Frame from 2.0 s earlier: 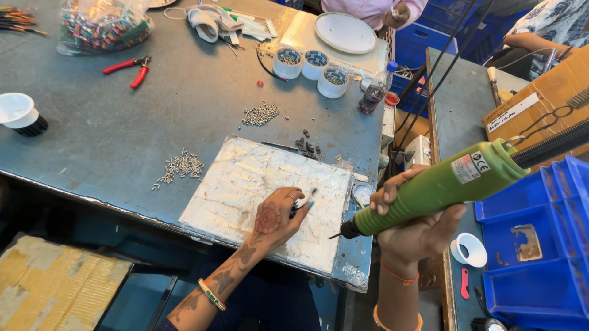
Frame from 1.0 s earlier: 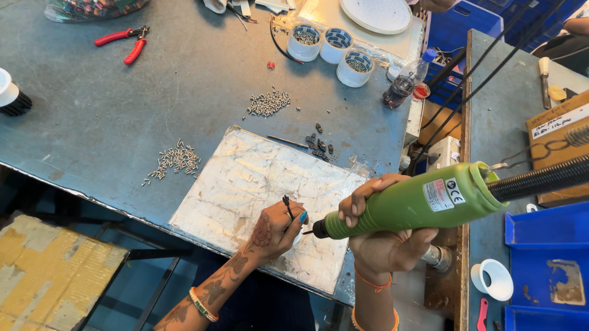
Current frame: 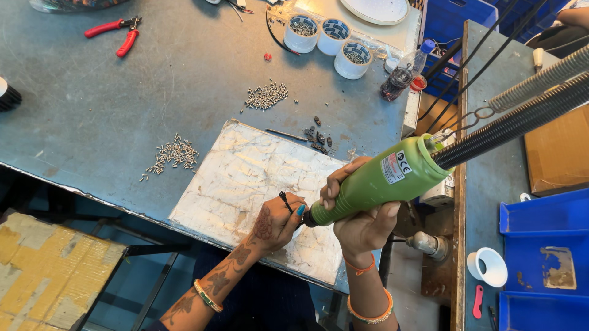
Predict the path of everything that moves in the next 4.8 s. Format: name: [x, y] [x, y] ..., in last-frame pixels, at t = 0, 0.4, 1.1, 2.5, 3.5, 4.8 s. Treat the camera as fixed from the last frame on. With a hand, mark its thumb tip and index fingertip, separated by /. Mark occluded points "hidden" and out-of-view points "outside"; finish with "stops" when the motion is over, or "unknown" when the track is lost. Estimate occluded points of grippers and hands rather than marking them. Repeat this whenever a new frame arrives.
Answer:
green electric screwdriver: [375, 184] [381, 184] [449, 206] [444, 218] [437, 203] [396, 203]
white lamp housing with black finned heat sink and wire: [288, 219] [289, 219] [316, 226] [309, 224] [313, 222] [315, 224]
left hand: [302, 208]/[305, 211] [303, 208]/[305, 212] [336, 220]/[335, 220] [330, 253]/[326, 245] [323, 218]/[334, 207] [325, 217]/[334, 213]
right hand: [400, 205]/[351, 171] [406, 207]/[356, 171] [485, 236]/[418, 190] [489, 253]/[414, 200] [472, 234]/[409, 188] [412, 229]/[376, 186]

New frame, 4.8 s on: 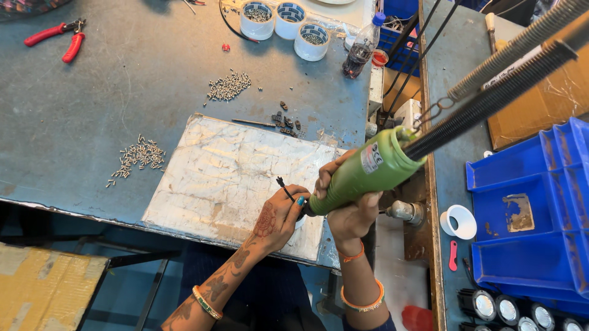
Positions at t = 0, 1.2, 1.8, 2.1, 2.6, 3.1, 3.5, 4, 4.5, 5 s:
green electric screwdriver: [361, 176] [358, 184] [436, 177] [417, 193] [384, 193] [382, 185] [386, 183] [381, 182] [373, 181] [371, 182]
left hand: [300, 201]/[309, 197] [299, 203]/[310, 200] [296, 235]/[288, 172] [293, 227]/[295, 186] [293, 231]/[286, 182] [300, 229]/[288, 184] [297, 227]/[298, 194] stops
right hand: [376, 198]/[342, 162] [370, 207]/[338, 170] [476, 198]/[414, 162] [448, 215]/[397, 173] [398, 220]/[364, 170] [399, 212]/[367, 164] [399, 212]/[369, 162] [394, 206]/[369, 160] [387, 203]/[362, 160] [386, 209]/[357, 163]

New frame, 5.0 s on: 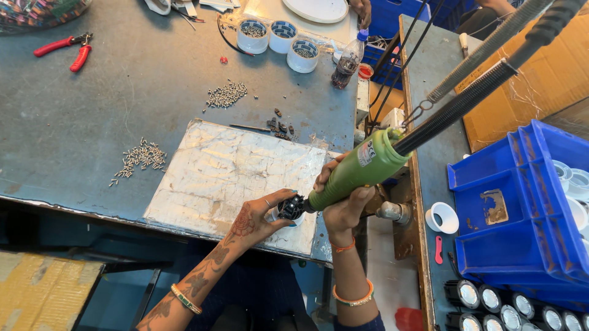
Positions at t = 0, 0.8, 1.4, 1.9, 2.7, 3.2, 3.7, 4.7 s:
green electric screwdriver: [355, 171] [349, 168] [346, 166] [343, 162] [346, 173] [415, 167] [417, 161] [395, 89]
white lamp housing with black finned heat sink and wire: [289, 209] [285, 211] [286, 212] [287, 212] [287, 211] [281, 198] [263, 207] [267, 242]
left hand: [292, 225]/[294, 193] [290, 224]/[293, 194] [289, 222]/[293, 196] [290, 222]/[293, 196] [291, 220]/[294, 194] [278, 204]/[267, 174] [237, 206]/[259, 200] [240, 226]/[263, 223]
right hand: [367, 192]/[343, 157] [357, 184]/[336, 157] [354, 182]/[334, 155] [350, 179]/[330, 153] [355, 192]/[331, 164] [430, 182]/[410, 140] [383, 186]/[419, 157] [239, 265]/[268, 219]

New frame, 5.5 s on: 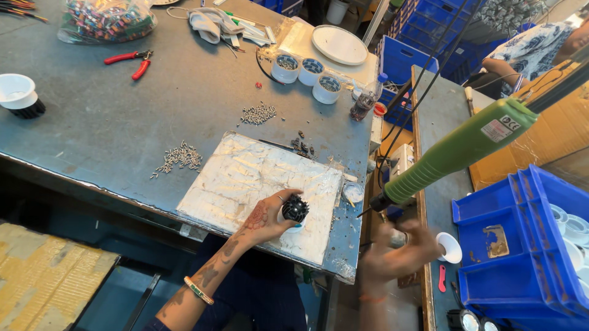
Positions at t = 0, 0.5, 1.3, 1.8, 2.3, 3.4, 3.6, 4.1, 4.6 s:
green electric screwdriver: [453, 154] [428, 136] [413, 171] [374, 175] [366, 173] [366, 171] [366, 171] [360, 166] [364, 170]
left hand: [296, 224]/[301, 192] [300, 213]/[306, 196] [302, 209]/[313, 200] stops
right hand: [387, 222]/[417, 222] [440, 143]/[425, 116] [436, 178]/[393, 160] [382, 185]/[365, 159] [373, 183]/[357, 160] [375, 183]/[356, 159] [374, 183]/[356, 159] [370, 177]/[350, 152] [377, 178]/[353, 159]

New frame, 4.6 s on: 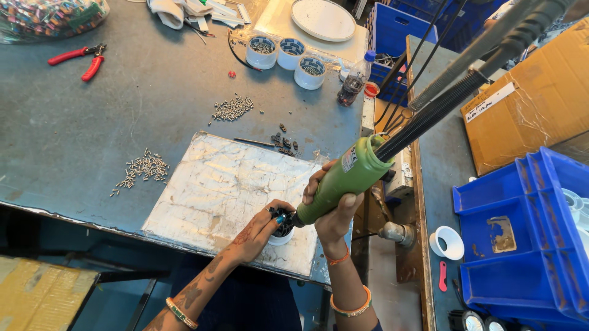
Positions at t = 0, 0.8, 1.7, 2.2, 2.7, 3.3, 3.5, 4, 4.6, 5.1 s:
green electric screwdriver: [342, 181] [346, 188] [334, 185] [367, 185] [412, 206] [391, 203] [396, 200] [391, 201] [359, 182] [336, 179]
white lamp housing with black finned heat sink and wire: [281, 227] [281, 227] [281, 228] [282, 229] [265, 216] [263, 222] [267, 223] [266, 226] stops
left hand: [278, 219]/[292, 212] [279, 220]/[291, 213] [277, 222]/[291, 215] [283, 230]/[292, 214] [245, 207]/[263, 193] [273, 232]/[263, 195] [278, 236]/[272, 202] [269, 235]/[274, 201] [274, 240]/[277, 212] [271, 240]/[277, 211]
right hand: [352, 198]/[328, 169] [350, 208]/[328, 178] [337, 206]/[318, 176] [379, 201]/[353, 169] [430, 223]/[398, 182] [409, 217]/[380, 176] [418, 215]/[384, 173] [404, 218]/[374, 178] [373, 204]/[345, 164] [346, 199]/[321, 165]

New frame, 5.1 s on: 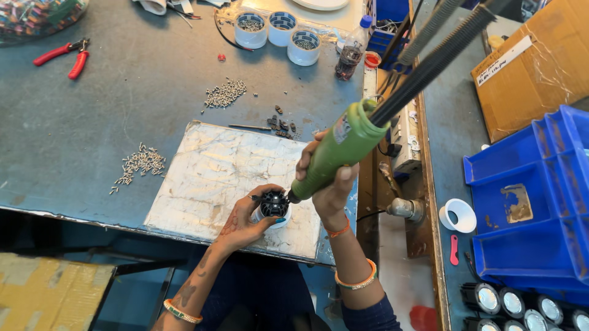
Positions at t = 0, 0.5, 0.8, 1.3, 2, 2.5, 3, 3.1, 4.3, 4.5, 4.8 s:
green electric screwdriver: [335, 151] [330, 149] [328, 150] [334, 149] [386, 150] [396, 166] [400, 173] [398, 172] [374, 190] [371, 191] [344, 184]
white lamp housing with black finned heat sink and wire: [273, 208] [275, 207] [276, 206] [274, 208] [269, 214] stops
left hand: [277, 220]/[280, 191] [278, 220]/[281, 191] [279, 219]/[281, 190] [279, 222]/[279, 187] [290, 235]/[282, 215] [226, 204]/[226, 185] [284, 232]/[269, 172] [285, 235]/[265, 172] [289, 229]/[282, 205] [284, 216]/[283, 206] [277, 212]/[281, 207]
right hand: [346, 169]/[319, 138] [340, 170]/[310, 139] [336, 172]/[307, 141] [342, 171]/[313, 138] [411, 175]/[355, 135] [425, 187]/[374, 147] [429, 196]/[379, 154] [426, 194]/[379, 152] [390, 215]/[358, 171] [388, 216]/[358, 171] [358, 208]/[333, 165]

